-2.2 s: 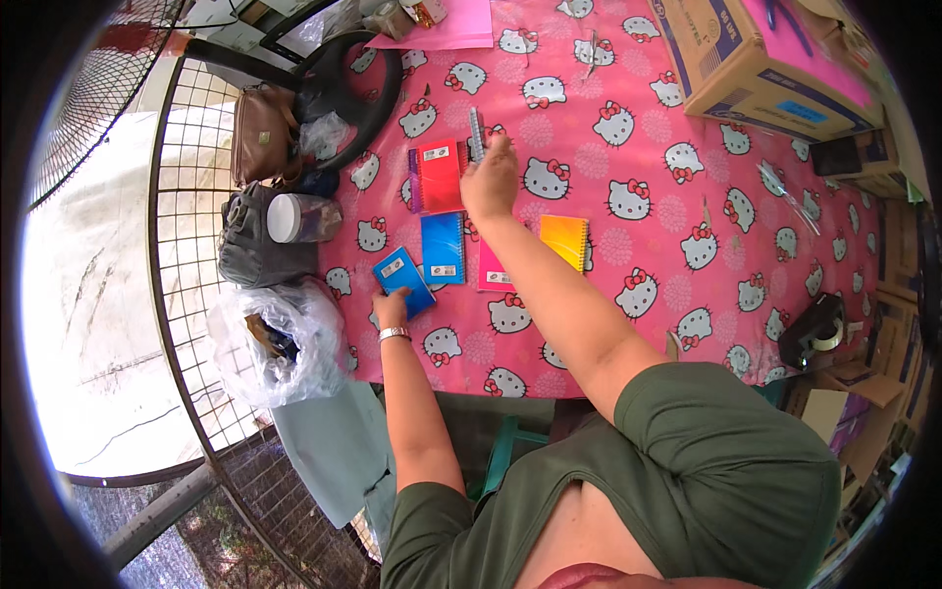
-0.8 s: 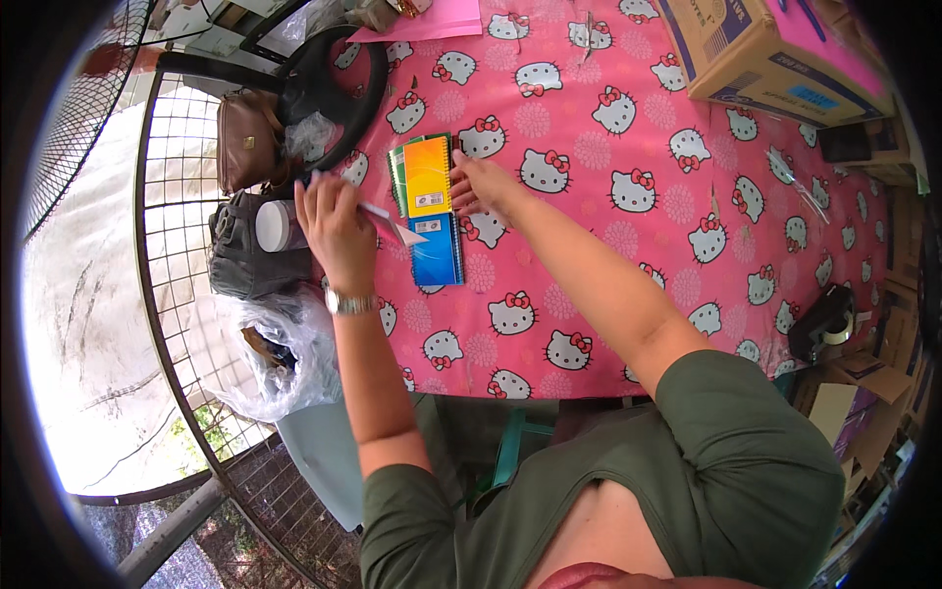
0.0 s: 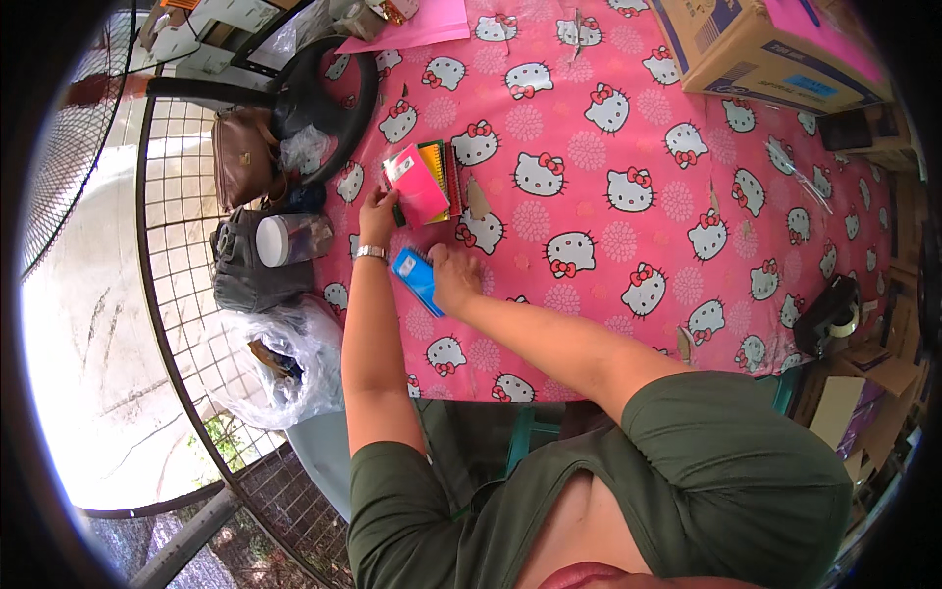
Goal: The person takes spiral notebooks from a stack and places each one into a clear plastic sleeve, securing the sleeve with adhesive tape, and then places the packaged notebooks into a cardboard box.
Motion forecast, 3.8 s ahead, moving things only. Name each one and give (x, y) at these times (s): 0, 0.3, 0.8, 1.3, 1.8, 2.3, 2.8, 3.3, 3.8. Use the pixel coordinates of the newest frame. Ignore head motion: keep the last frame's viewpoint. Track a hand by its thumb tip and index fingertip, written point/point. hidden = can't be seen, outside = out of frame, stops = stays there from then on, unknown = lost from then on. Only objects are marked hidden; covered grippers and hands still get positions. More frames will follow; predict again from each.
blue spiral notebook: (419, 280) (427, 196) hidden hidden hidden hidden hidden hidden hidden
stack of spiral notebooks: (430, 183) (432, 184) (567, 226) (696, 281) (706, 282) (798, 317) (793, 373) (742, 310) (749, 307)
clear plastic sleeve: hidden hidden hidden hidden hidden hidden (719, 322) (702, 345) (699, 345)
left hand: (391, 192)/(380, 181) (387, 190)/(397, 184) (541, 238)/(545, 214) (655, 293)/(659, 242) (652, 285)/(648, 240) (737, 258)/(767, 223) (693, 332)/(701, 320) (679, 372)/(685, 358) (678, 368)/(682, 354)
right hand: (441, 282)/(438, 252) (443, 225)/(445, 180) (564, 236)/(573, 194) (673, 292)/(703, 254) (675, 315)/(717, 246) (777, 310)/(791, 298) (807, 363)/(788, 359) (756, 296)/(734, 312) (768, 293)/(742, 298)

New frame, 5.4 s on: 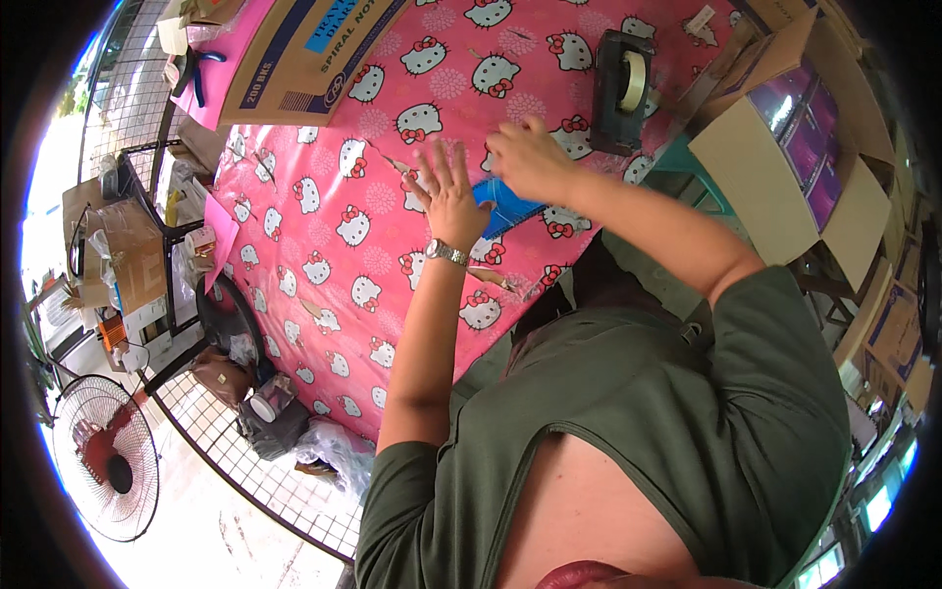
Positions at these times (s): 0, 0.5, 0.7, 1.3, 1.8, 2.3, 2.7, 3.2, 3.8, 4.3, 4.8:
stack of spiral notebooks: (503, 206) (502, 188) (511, 185) (505, 182) (495, 196) (492, 198) (495, 199) (500, 204) (503, 216) (495, 208) (496, 217)
clear plastic sleeve: (497, 191) (501, 185) (513, 181) (507, 180) (495, 196) (483, 202) (492, 199) (497, 198) (501, 211) (494, 205) (497, 214)
left hand: (484, 184)/(463, 156) (490, 212)/(480, 185) (483, 199)/(485, 191) (509, 215)/(494, 190) (493, 227)/(491, 195) (493, 234)/(495, 204) (518, 235)/(502, 209) (475, 225)/(479, 190) (482, 235)/(490, 216) (484, 217)/(478, 213) (477, 214)/(486, 191)
right hand: (507, 174)/(503, 170) (518, 203)/(517, 193) (508, 262)/(507, 220) (634, 134)/(638, 136) (565, 174)/(565, 173) (512, 213)/(510, 191) (514, 184)/(500, 148) (537, 185)/(513, 179) (543, 216)/(522, 209) (508, 190)/(515, 181) (619, 170)/(618, 176)

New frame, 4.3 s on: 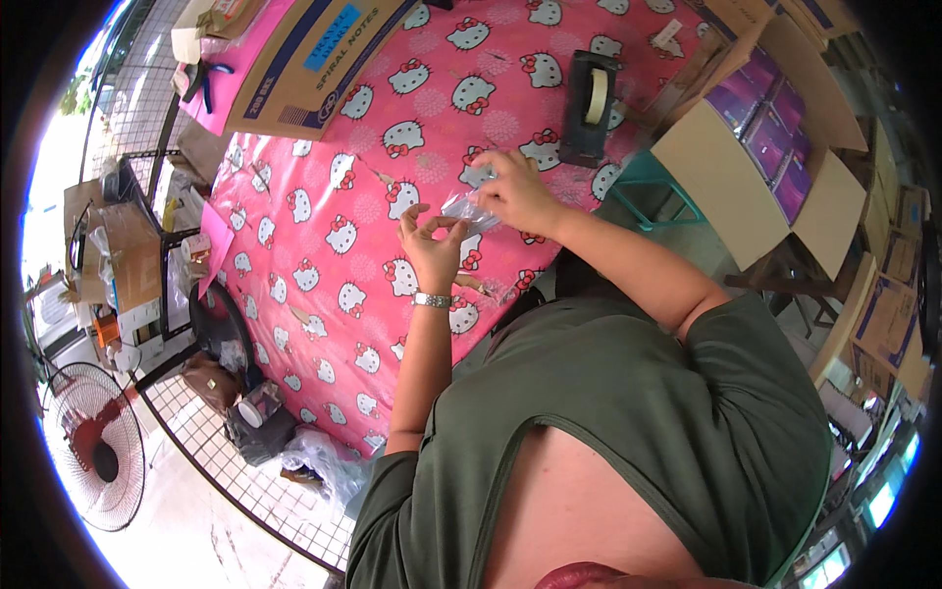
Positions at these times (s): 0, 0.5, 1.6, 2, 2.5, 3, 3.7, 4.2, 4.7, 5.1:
stack of spiral notebooks: (471, 215) (472, 224) (471, 230) (483, 221) (484, 223) (488, 225) (486, 213) (481, 222) stops
clear plastic sleeve: (469, 212) (473, 221) (468, 229) (481, 218) (483, 221) (487, 223) (486, 210) (481, 222) stops
left hand: (461, 224)/(456, 220) (454, 221)/(463, 199) (471, 260)/(445, 223) (455, 223)/(458, 214) (463, 224)/(471, 209) (463, 250)/(476, 228) (470, 226)/(461, 220) (467, 218)/(471, 202) (461, 211)/(452, 183) (453, 209)/(461, 201)
right hand: (482, 197)/(488, 189) (589, 179)/(588, 184) (514, 245)/(478, 194) (493, 199)/(481, 178) (489, 215)/(471, 195) (510, 233)/(502, 223) (466, 177)/(478, 173) (592, 157)/(591, 163) (471, 208)/(492, 189) (515, 251)/(496, 205)

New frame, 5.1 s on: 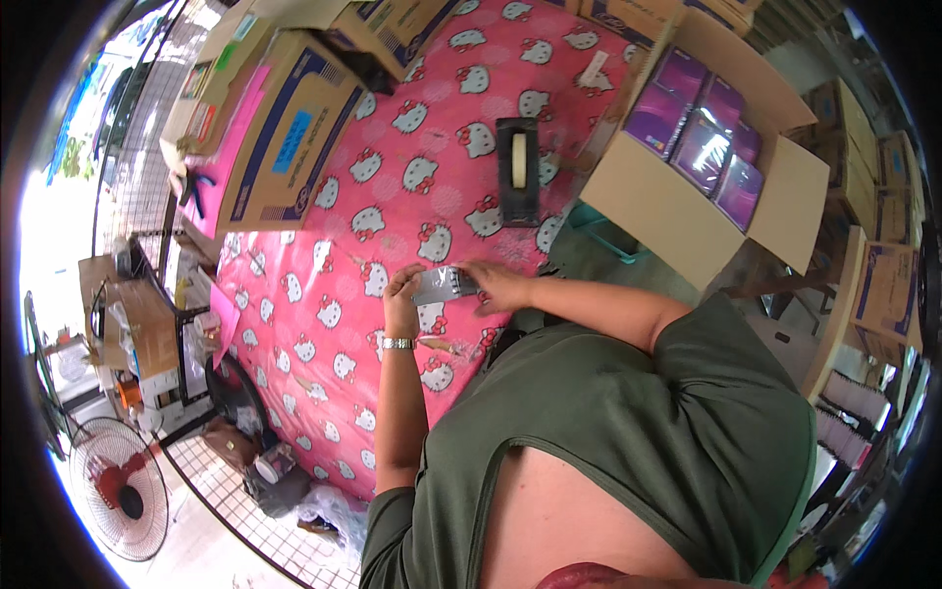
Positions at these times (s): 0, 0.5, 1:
stack of spiral notebooks: (443, 284) (613, 282) (713, 290)
clear plastic sleeve: (443, 284) (613, 282) (713, 290)
black tape dispenser: (517, 172) (521, 168) (488, 105)
left hand: (417, 278)/(423, 270) (554, 225)/(498, 193) (443, 140)/(435, 139)
right hand: (478, 308)/(454, 269) (614, 303)/(639, 272) (715, 308)/(732, 288)

